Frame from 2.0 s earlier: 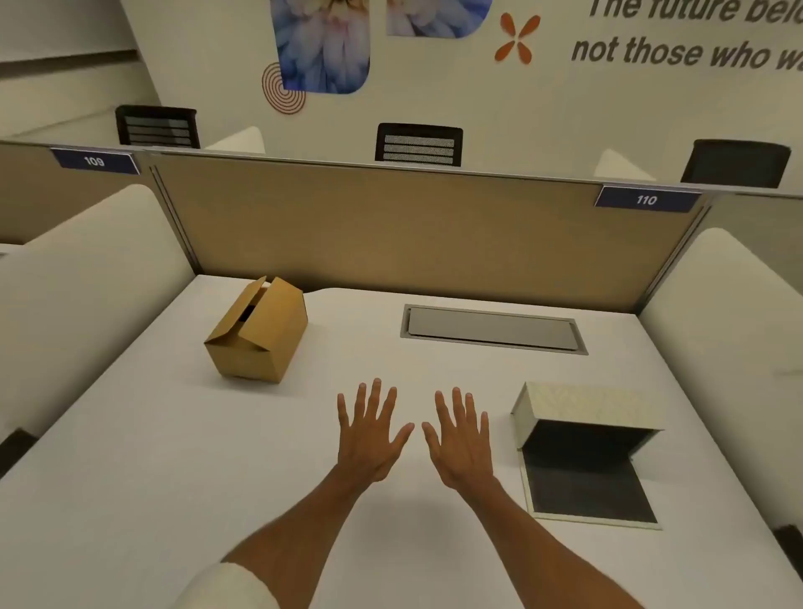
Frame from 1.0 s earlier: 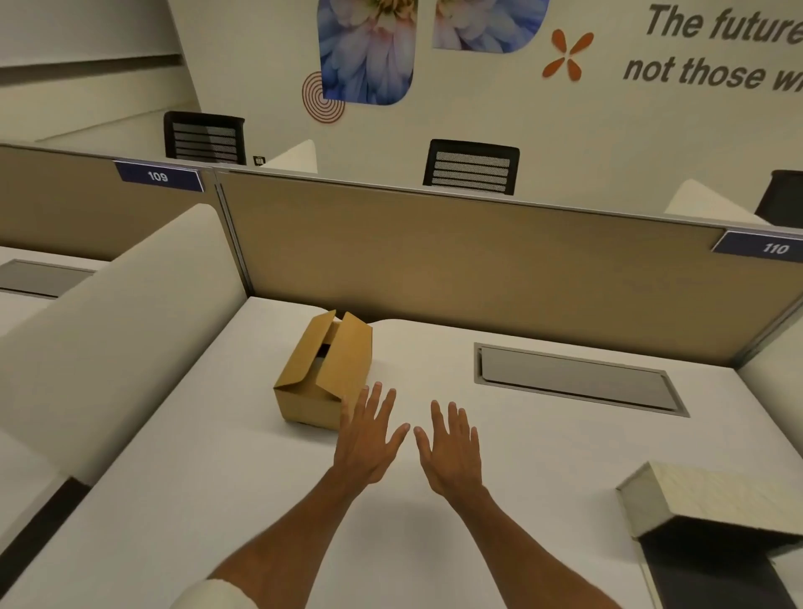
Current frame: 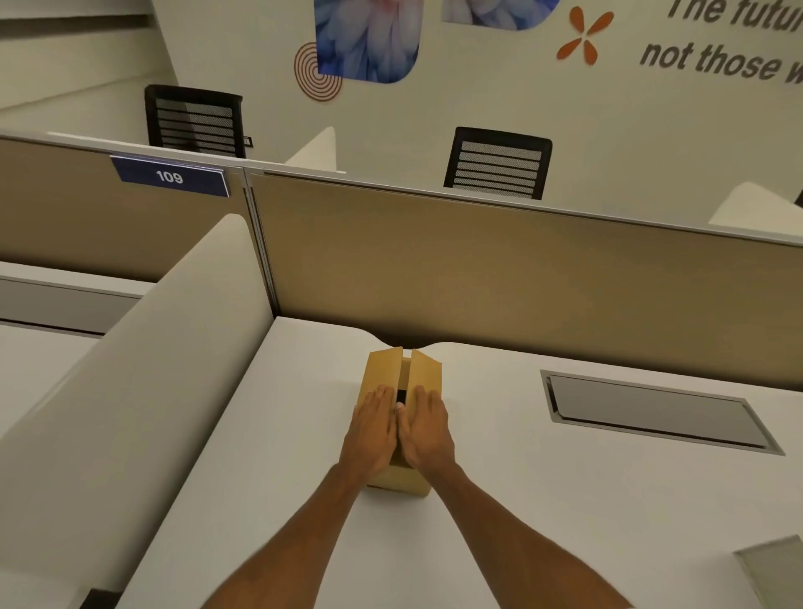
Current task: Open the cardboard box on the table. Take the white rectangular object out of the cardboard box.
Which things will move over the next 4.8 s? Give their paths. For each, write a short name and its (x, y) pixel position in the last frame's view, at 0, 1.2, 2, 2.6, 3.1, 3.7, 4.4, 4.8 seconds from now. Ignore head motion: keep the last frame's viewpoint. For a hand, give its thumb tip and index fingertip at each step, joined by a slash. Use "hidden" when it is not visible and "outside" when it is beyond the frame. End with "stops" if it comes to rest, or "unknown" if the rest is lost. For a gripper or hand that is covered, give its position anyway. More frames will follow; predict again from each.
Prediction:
brown cardboard box: (401, 421) (401, 424) (399, 422) (395, 436) stops
left hand: (400, 414)/(387, 384) (364, 388)/(348, 361) (376, 425)/(353, 380) (373, 498)/(342, 435) (373, 502)/(344, 437) (374, 501)/(343, 442) stops
right hand: (399, 404)/(419, 386) (433, 387)/(445, 359) (436, 348)/(453, 339) (426, 350)/(446, 351) (428, 352)/(448, 351) (392, 407)/(423, 403) (389, 420)/(408, 426) (381, 418)/(404, 428)

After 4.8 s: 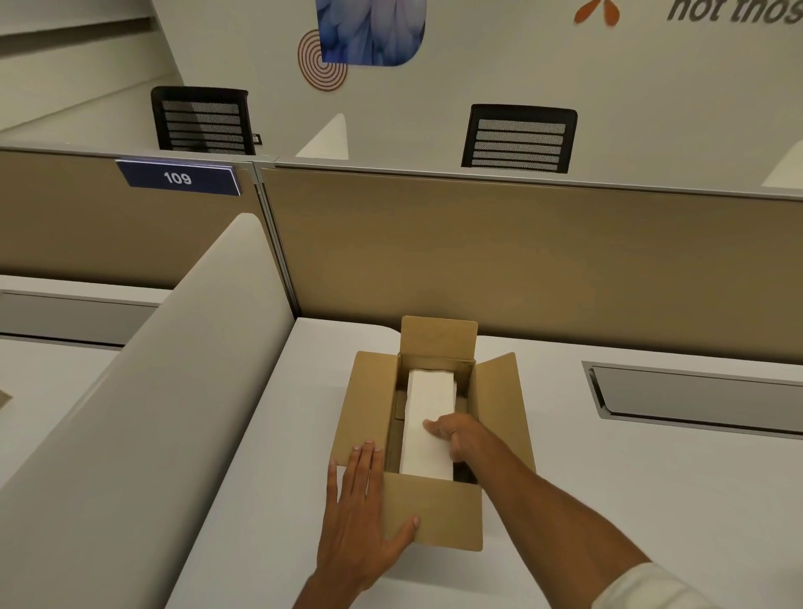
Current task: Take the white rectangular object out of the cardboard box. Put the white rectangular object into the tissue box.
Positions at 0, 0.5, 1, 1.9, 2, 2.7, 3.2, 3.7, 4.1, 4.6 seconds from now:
brown cardboard box: (433, 442) (432, 441) (408, 430) (419, 420) stops
white rectangular stack of tissues: (429, 426) (427, 424) (504, 445) outside outside outside outside outside outside outside
left hand: (419, 517)/(380, 459) (423, 517)/(381, 462) (428, 508)/(385, 466) outside outside outside outside outside outside outside
right hand: (415, 424)/(440, 431) (413, 417)/(426, 418) (456, 409)/(462, 402) outside outside outside outside outside outside outside

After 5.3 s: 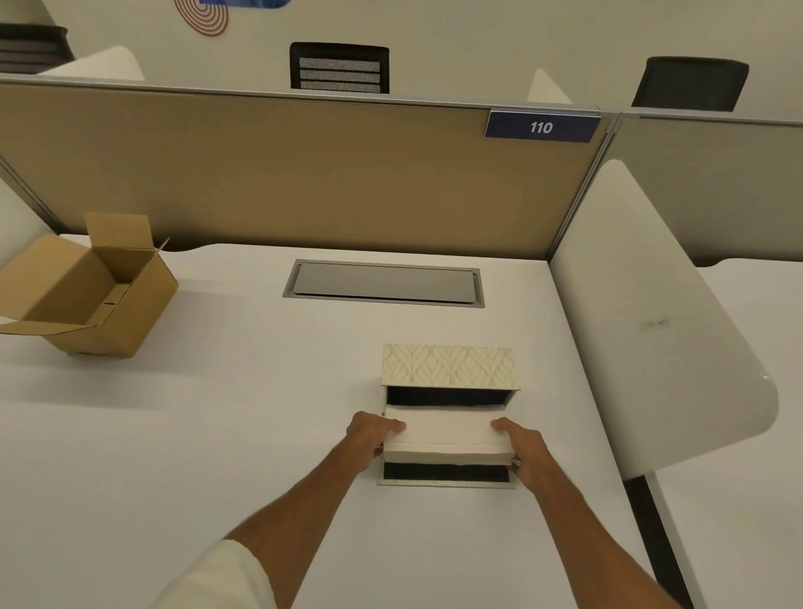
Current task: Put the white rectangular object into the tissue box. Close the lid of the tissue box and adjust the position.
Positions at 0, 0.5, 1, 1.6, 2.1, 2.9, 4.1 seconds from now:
cream patterned tissue box: (449, 389) (449, 389) (449, 389) (449, 389) (449, 389) (450, 400) (451, 441)
left hand: (405, 424)/(383, 426) (405, 426)/(382, 426) (394, 411)/(379, 420) (385, 407)/(380, 422) (364, 391)/(369, 404) (367, 391)/(385, 399) (366, 424)/(377, 468)
right hand: (491, 422)/(505, 432) (495, 426)/(507, 437) (506, 412)/(516, 429) (513, 406)/(514, 428) (543, 396)/(531, 418) (531, 392)/(526, 418) (545, 445)/(524, 479)

